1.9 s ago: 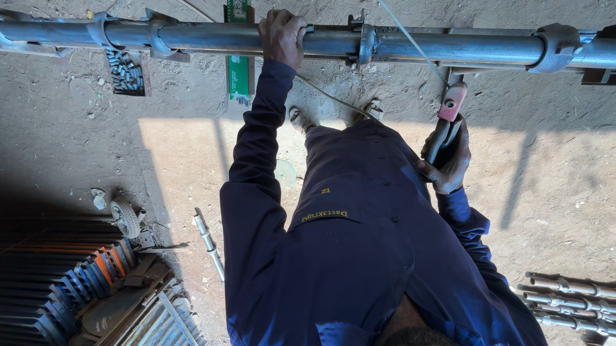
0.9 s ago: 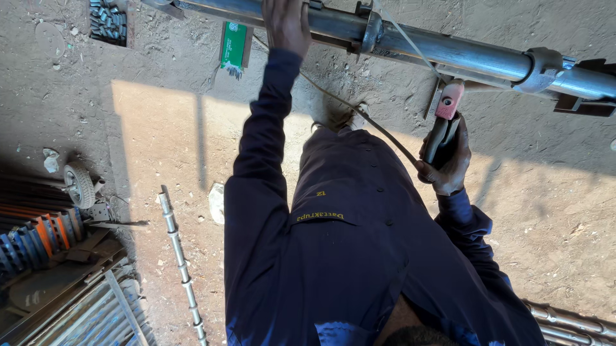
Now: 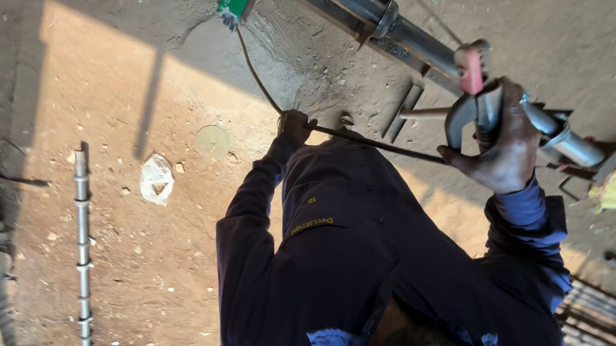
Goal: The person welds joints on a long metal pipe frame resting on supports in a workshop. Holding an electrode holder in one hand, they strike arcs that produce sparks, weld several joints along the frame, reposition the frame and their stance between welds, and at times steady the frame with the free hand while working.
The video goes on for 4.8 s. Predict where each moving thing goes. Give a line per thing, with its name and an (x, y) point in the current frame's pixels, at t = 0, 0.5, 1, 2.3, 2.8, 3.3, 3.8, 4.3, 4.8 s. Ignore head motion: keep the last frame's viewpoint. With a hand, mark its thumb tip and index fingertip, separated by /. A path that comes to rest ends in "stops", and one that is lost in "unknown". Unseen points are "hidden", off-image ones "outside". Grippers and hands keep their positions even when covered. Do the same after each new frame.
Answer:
electrode holder with red jaws and welding rod: (477, 101) (476, 89) (429, 71) (458, 92) (455, 87) (456, 85) (452, 90) (444, 85) (441, 82)
black welding cable: (313, 128) (326, 142) (314, 142) (315, 142) (313, 141) (312, 141) (320, 150) (326, 155) (326, 157)
left hand: (319, 122)/(306, 127) (331, 134)/(318, 142) (327, 135)/(317, 140) (325, 137)/(313, 141) (323, 138)/(312, 141) (324, 137)/(311, 140) (327, 143)/(320, 142) (333, 145)/(324, 145) (332, 147)/(322, 149)
right hand: (445, 148)/(506, 80) (458, 137)/(501, 63) (424, 117)/(453, 49) (435, 136)/(487, 77) (435, 134)/(484, 70) (432, 127)/(481, 69) (428, 136)/(483, 74) (426, 133)/(473, 66) (424, 131)/(470, 61)

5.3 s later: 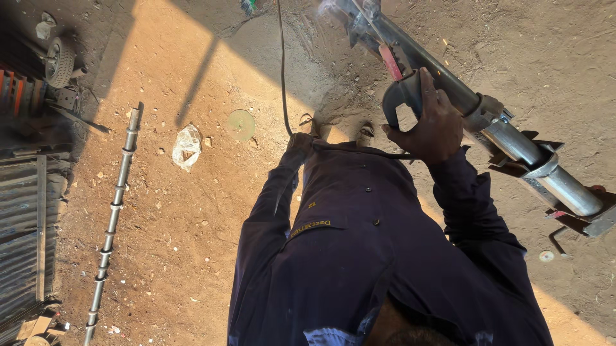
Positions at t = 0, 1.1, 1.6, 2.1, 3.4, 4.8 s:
right hand: (385, 130)/(428, 67) (380, 128)/(418, 67) (381, 123)/(414, 66) (380, 125)/(414, 65) (382, 121)/(418, 63) (386, 121)/(423, 59)

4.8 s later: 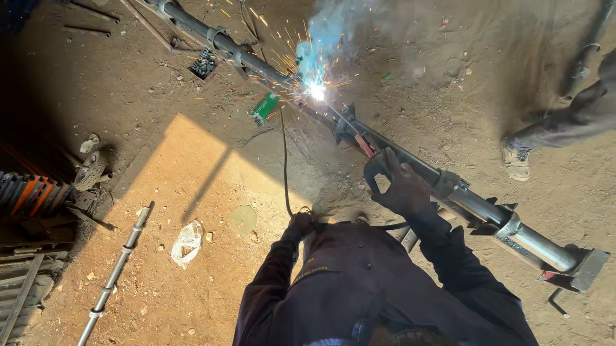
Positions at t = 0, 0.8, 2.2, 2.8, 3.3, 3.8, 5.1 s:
electrode holder with red jaws and welding rod: (375, 161) (377, 163) (324, 185) (310, 139) (282, 153) (236, 180) (225, 151)
black welding cable: (300, 220) (300, 220) (244, 202) (243, 127) stops
long steel pipe with cup collars: (298, 92) (298, 92) (298, 92) (298, 92) (230, 44) (236, 55) (224, 46)
left hand: (323, 222)/(314, 221) (324, 224)/(312, 221) (277, 214)/(273, 208) (238, 180)/(234, 174) (248, 86)/(249, 63) (254, 83)/(267, 65) (251, 73)/(264, 65)
right hand: (371, 196)/(391, 147) (369, 197)/(392, 149) (307, 197)/(335, 178) (289, 157)/(321, 134) (258, 163)/(295, 152) (211, 180)/(250, 183) (197, 153)/(236, 155)

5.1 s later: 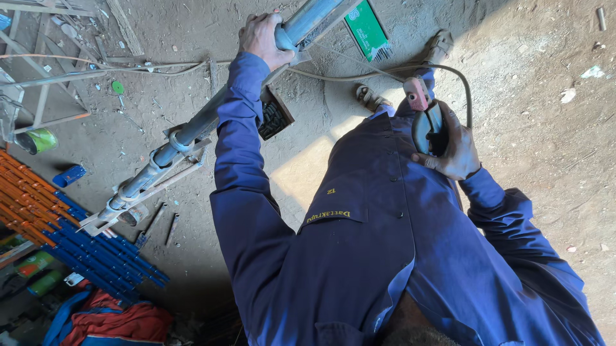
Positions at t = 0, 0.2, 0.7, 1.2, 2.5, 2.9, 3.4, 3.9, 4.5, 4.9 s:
electrode holder with red jaws and welding rod: (425, 117) (424, 116) (420, 118) (418, 118) (416, 114) (416, 113) (434, 106) (442, 110) (459, 118) (448, 77)
black welding cable: (390, 70) (390, 69) (390, 70) (388, 71) (400, 68) (400, 68) (385, 67) (377, 72) (355, 88) (350, 100)
left hand: (286, 50)/(279, 22) (287, 52)/(278, 21) (288, 53)/(280, 23) (287, 53)/(280, 25) (289, 53)/(280, 19) (290, 54)/(284, 21) (289, 48)/(281, 20) (291, 48)/(283, 17) (296, 48)/(284, 19) (291, 73)/(273, 57)
right hand: (413, 160)/(439, 100) (411, 160)/(437, 100) (409, 161)/(434, 101) (407, 162)/(431, 101) (407, 156)/(431, 97) (406, 156)/(430, 96) (420, 149)/(452, 92) (427, 152)/(459, 95) (439, 160)/(472, 97) (433, 132)/(454, 56)

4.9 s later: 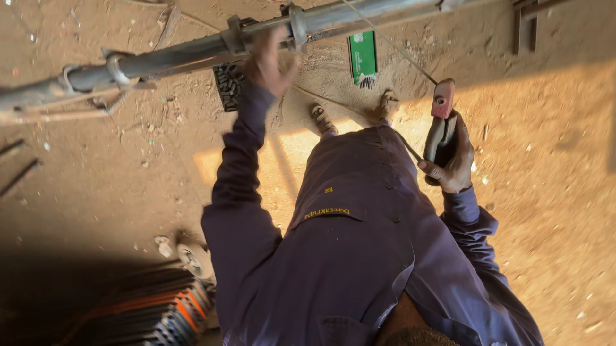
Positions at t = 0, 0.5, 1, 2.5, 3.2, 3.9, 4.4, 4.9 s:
electrode holder with red jaws and welding rod: (440, 125) (417, 37) outside outside outside outside outside (387, 104)
black welding cable: (351, 109) (362, 105) (318, 133) (363, 134) (362, 133) (358, 134) (326, 154) (305, 185)
left hand: (296, 58)/(286, 33) (396, 129)/(398, 113) (340, 139)/(338, 132) (365, 141)/(361, 154) (364, 141)/(360, 153) (360, 143)/(357, 153) (332, 150)/(326, 160) (316, 172)/(310, 177)
right hand: (415, 164)/(447, 110) (431, 90)/(404, 42) outside outside outside outside (432, 43)/outside (378, 140)/(400, 86)

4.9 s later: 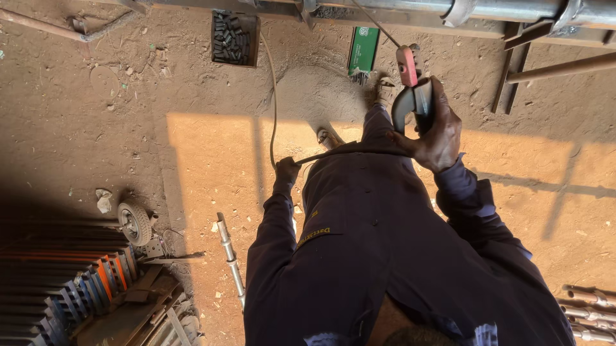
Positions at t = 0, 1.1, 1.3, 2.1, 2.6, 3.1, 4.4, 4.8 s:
electrode holder with red jaws and welding rod: (413, 93) (387, 96) (383, 97) (377, 97) (376, 98) (376, 100) (419, 97) (400, 66)
black welding cable: (294, 164) (286, 174) (286, 174) (288, 174) (289, 176) (289, 180) (296, 156) (297, 106)
left hand: (305, 159)/(296, 163) (298, 169)/(290, 173) (299, 170)/(290, 173) (301, 166)/(292, 169) (302, 168)/(292, 171) (300, 170)/(290, 173) (325, 149)/(318, 141) (264, 46)/(245, 18)
right hand: (390, 131)/(434, 75) (367, 133)/(406, 80) (365, 135)/(405, 83) (363, 133)/(401, 79) (363, 133)/(401, 80) (360, 133)/(397, 80) (397, 131)/(422, 86) (388, 104)/(405, 55)

